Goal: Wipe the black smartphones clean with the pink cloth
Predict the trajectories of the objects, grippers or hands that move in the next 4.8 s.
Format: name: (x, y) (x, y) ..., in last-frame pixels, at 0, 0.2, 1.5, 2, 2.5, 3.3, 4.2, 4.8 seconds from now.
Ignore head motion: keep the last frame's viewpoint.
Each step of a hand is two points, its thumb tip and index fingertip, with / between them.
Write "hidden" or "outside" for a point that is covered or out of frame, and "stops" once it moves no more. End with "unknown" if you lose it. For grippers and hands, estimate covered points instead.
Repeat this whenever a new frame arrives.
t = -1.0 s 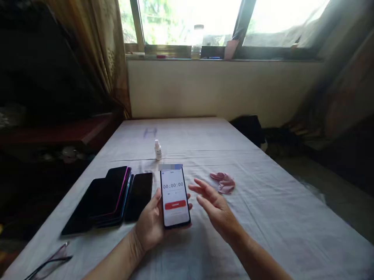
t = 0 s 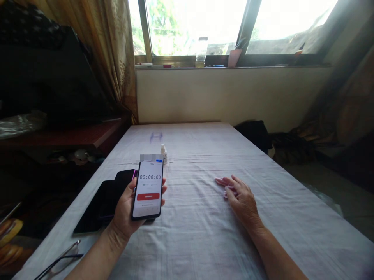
smartphone with lit timer screen: (148, 187) (130, 179) hidden (118, 167) stops
black smartphone: (146, 199) (146, 199) (146, 199) (146, 199) (147, 199) (155, 204) (177, 213) (177, 213)
pink cloth: (226, 186) (225, 186) (224, 185) (221, 184) (221, 185) (223, 184) (214, 174) (206, 177)
small white spray bottle: (164, 154) (164, 154) (164, 154) (164, 154) (164, 154) (164, 154) (176, 168) (187, 182)
left hand: (140, 179)/(157, 174) (119, 173)/(138, 166) unknown
right hand: (229, 188)/(225, 180) (228, 188)/(225, 180) (227, 189)/(224, 181) (225, 189)/(220, 181) (227, 191)/(220, 182) (220, 178)/(215, 180) (211, 171)/(213, 176) (203, 175)/(201, 176)

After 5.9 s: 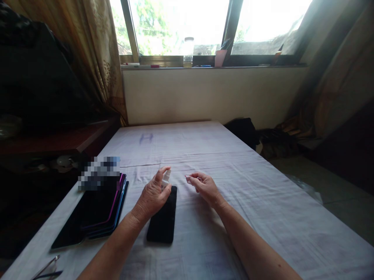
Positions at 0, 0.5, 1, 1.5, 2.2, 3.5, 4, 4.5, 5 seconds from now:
black smartphone: (164, 214) (164, 214) (164, 214) (164, 214) (164, 214) (173, 232) (172, 235) (173, 237) (171, 230)
pink cloth: (190, 180) (185, 185) (185, 185) (185, 184) (187, 180) (192, 208) (195, 219) (193, 212) (195, 215)
small white spray bottle: (165, 181) (173, 188) (175, 188) (167, 180) (146, 170) (148, 174) stops
left hand: (172, 186)/(171, 167) (174, 192)/(179, 175) (174, 192)/(181, 176) (170, 183)/(171, 167) (153, 173)/(143, 158) (161, 255)/(171, 209) (162, 246)/(162, 214) stops
right hand: (187, 176)/(187, 180) (181, 181)/(182, 187) (182, 181)/(183, 186) (181, 180)/(183, 185) (186, 176)/(184, 181) (194, 203)/(189, 207) (202, 227)/(188, 221) (200, 214)/(187, 212) (201, 218)/(190, 217)

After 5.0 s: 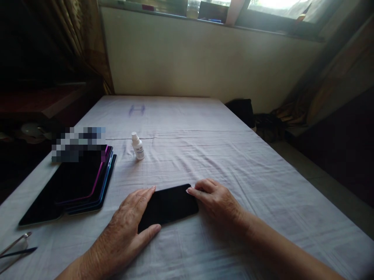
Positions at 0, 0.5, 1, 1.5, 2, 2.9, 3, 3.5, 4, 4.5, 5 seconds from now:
pink cloth: (191, 191) (190, 191) (186, 192) (183, 192) (190, 202) (192, 201) (187, 207) (187, 204) (196, 200) (189, 198) (187, 204)
right hand: (197, 193)/(185, 192) (196, 193)/(186, 193) (190, 194)/(183, 194) (186, 194)/(180, 194) (197, 209)/(184, 208) (199, 206)/(187, 203) (196, 209)/(185, 206) (195, 207)/(185, 204) (201, 206)/(190, 202) (195, 202)/(186, 200) (192, 206)/(181, 205)

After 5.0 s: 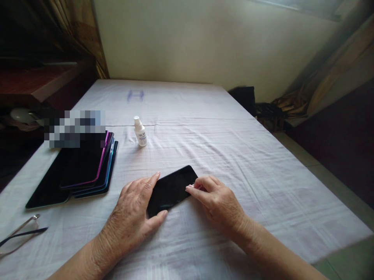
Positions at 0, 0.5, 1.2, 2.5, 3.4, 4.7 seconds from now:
pink cloth: (191, 187) (187, 176) (191, 181) (197, 187) (198, 190) (196, 185)
right hand: (196, 189)/(186, 188) (190, 179)/(181, 180) (196, 182)/(185, 183) (201, 192)/(191, 183) (199, 196)/(190, 189) (201, 183)/(190, 179)

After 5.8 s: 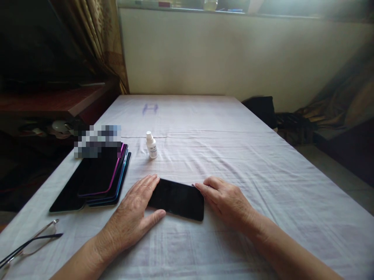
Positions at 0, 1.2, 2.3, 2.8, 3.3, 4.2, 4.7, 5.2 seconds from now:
pink cloth: (195, 186) (199, 191) (200, 199) (200, 198) (201, 192) (201, 193) (202, 203) (204, 201)
right hand: (204, 192)/(193, 187) (209, 198)/(197, 194) (210, 204)/(198, 198) (210, 204)/(199, 199) (210, 200)/(199, 195) (210, 201)/(199, 196) (212, 210)/(200, 206) (211, 204)/(202, 200)

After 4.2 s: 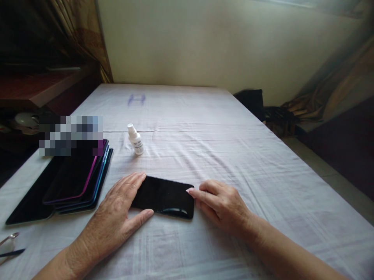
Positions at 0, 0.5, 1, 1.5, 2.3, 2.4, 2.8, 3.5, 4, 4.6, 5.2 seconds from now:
pink cloth: (191, 191) (191, 201) (194, 199) (190, 192) (194, 188) (190, 192) (190, 188) (189, 180) (183, 188) (187, 182) (189, 179)
left hand: (149, 208)/(146, 176) (150, 208)/(144, 175) (149, 214)/(142, 181) (141, 231)/(148, 195) (145, 230)/(149, 196) (145, 230)/(150, 195) (146, 230)/(151, 195) stops
right hand: (200, 199)/(189, 194) (202, 208)/(190, 204) (201, 202)/(192, 198) (197, 201)/(188, 194) (200, 195)/(191, 189) (198, 197)/(189, 191) (197, 193)/(188, 188) (195, 186)/(188, 181) (190, 193)/(182, 187) (192, 190)/(184, 184) (193, 187)/(186, 182)

